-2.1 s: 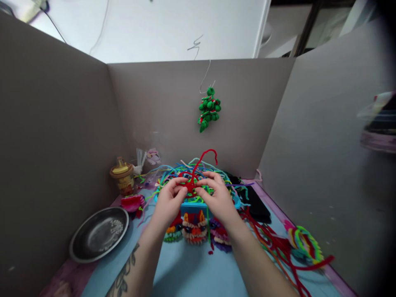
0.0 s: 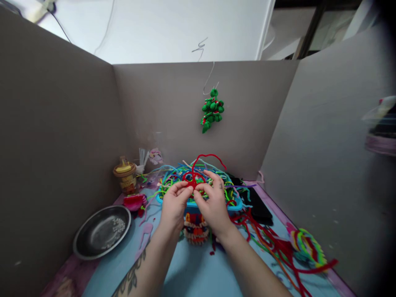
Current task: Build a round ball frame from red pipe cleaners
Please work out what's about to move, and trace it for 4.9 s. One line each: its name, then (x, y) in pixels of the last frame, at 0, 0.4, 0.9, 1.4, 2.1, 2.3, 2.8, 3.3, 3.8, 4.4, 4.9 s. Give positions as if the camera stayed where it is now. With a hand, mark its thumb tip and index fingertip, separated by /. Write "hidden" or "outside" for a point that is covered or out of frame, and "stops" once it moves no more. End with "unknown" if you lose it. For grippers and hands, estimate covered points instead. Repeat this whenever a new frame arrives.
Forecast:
red pipe cleaner frame: (192, 183) (197, 184) (198, 190) (199, 186) (197, 184) (197, 184) (183, 179) (174, 175) (187, 183) (195, 189) (193, 182)
left hand: (194, 186)/(187, 184) (197, 188)/(188, 180) (198, 195)/(193, 187) (189, 187)/(189, 181) (201, 194)/(202, 185) (201, 193)/(202, 186) (185, 184)/(183, 178) (174, 178)/(171, 172) (186, 186)/(184, 180) (193, 194)/(194, 188) (193, 189)/(193, 184)
right hand: (198, 189)/(195, 192) (209, 183)/(206, 184) (201, 190)/(202, 194) (203, 184)/(208, 193) (203, 183)/(204, 187) (202, 184)/(204, 186) (202, 189)/(200, 186) (210, 191)/(210, 191) (213, 180)/(211, 182) (205, 186)/(204, 186) (199, 192)/(208, 169)

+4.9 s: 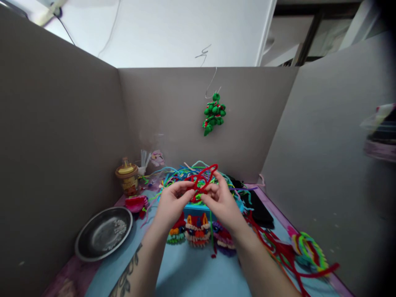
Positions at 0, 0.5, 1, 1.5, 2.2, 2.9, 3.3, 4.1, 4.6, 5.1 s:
red pipe cleaner frame: (196, 184) (192, 182) (192, 179) (187, 180) (198, 185) (199, 184) (198, 184) (202, 191) (195, 186) (205, 190)
left hand: (196, 191)/(196, 186) (193, 186)/(191, 180) (192, 186)/(189, 180) (188, 184)/(185, 178) (198, 191)/(197, 186) (202, 192)/(200, 187) (202, 193)/(200, 188) (202, 194)/(204, 191) (195, 187)/(193, 185) (204, 197)/(202, 187)
right hand: (201, 194)/(210, 171) (193, 203)/(192, 193) (197, 196)/(194, 196) (192, 255)/(199, 258) (209, 187)/(207, 186) (207, 190)/(203, 188) (206, 190)/(201, 189) (204, 193)/(205, 198) (202, 207)/(196, 208) (215, 182)/(214, 182)

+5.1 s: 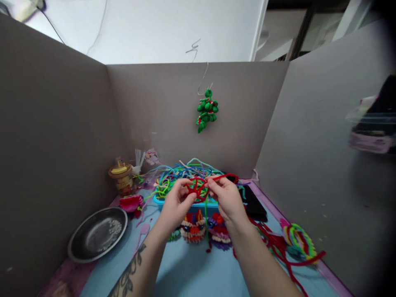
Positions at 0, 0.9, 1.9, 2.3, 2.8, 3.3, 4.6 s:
left hand: (197, 195)/(194, 185) (191, 189)/(188, 173) (186, 187)/(187, 181) (187, 190)/(188, 183) (184, 186)/(185, 181) (196, 194)/(197, 181) (183, 184)/(176, 178)
right hand: (207, 179)/(207, 179) (196, 188)/(198, 195) (199, 185)/(198, 188) (195, 188)/(195, 189) (199, 184)/(202, 194) (198, 182)/(202, 194) (201, 183)/(200, 188)

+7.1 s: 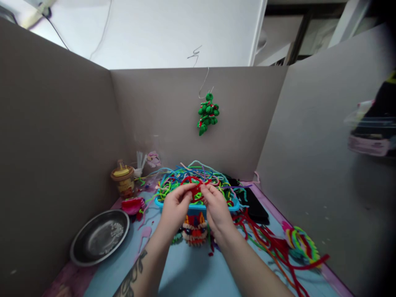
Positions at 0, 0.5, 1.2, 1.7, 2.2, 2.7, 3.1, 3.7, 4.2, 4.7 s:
red pipe cleaner frame: (194, 186) (193, 187) (188, 189) (187, 186) (184, 187) (188, 191) (191, 191) (187, 187) stops
left hand: (193, 192)/(198, 185) (194, 190)/(195, 184) (190, 189)/(186, 182) (183, 186)/(179, 178) (185, 189)/(182, 180) (189, 193)/(187, 185) (193, 195)/(191, 186) (187, 187)/(182, 179) (187, 187)/(182, 179) (190, 189)/(185, 181)
right hand: (201, 185)/(203, 192) (204, 189)/(206, 190) (213, 179)/(217, 188) (206, 193)/(205, 189) (217, 179)/(214, 177) (210, 183)/(209, 181) (196, 193)/(197, 189) (199, 192)/(206, 174) (198, 196)/(193, 193) (188, 208)/(183, 211)

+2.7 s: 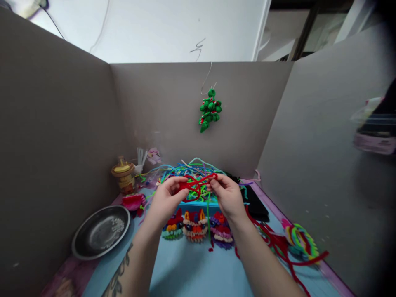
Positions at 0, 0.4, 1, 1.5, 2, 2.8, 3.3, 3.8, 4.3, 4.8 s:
left hand: (190, 190)/(188, 182) (194, 192)/(192, 183) (188, 184)/(184, 176) (188, 183)/(183, 175) (191, 186)/(187, 177) (197, 190)/(194, 183) (199, 191)/(196, 182) (198, 190)/(197, 181) (198, 189)/(192, 177) (197, 188)/(193, 178)
right hand: (211, 180)/(210, 178) (198, 189)/(198, 186) (201, 189)/(207, 171) (200, 193)/(194, 189) (189, 204)/(184, 208) (204, 185)/(201, 185) (204, 186)/(202, 187) (204, 187)/(201, 189) (204, 187)/(201, 184) (204, 189)/(197, 186)

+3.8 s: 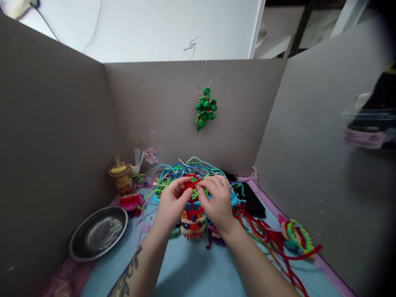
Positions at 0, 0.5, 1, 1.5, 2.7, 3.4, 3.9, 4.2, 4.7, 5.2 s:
left hand: (193, 189)/(192, 180) (194, 187)/(187, 176) (192, 187)/(188, 177) (192, 187)/(190, 178) (183, 182)/(179, 175) (186, 183)/(183, 176) (191, 186)/(188, 178) (192, 189)/(189, 180) (186, 184)/(183, 176) (191, 187)/(189, 176)
right hand: (200, 186)/(197, 188) (199, 185)/(196, 183) (200, 187)/(193, 184) (198, 186)/(193, 188) (197, 191)/(192, 201) (196, 187)/(193, 182) (197, 186)/(195, 188) (200, 185)/(198, 190) (195, 183)/(193, 190) (193, 185)/(191, 189)

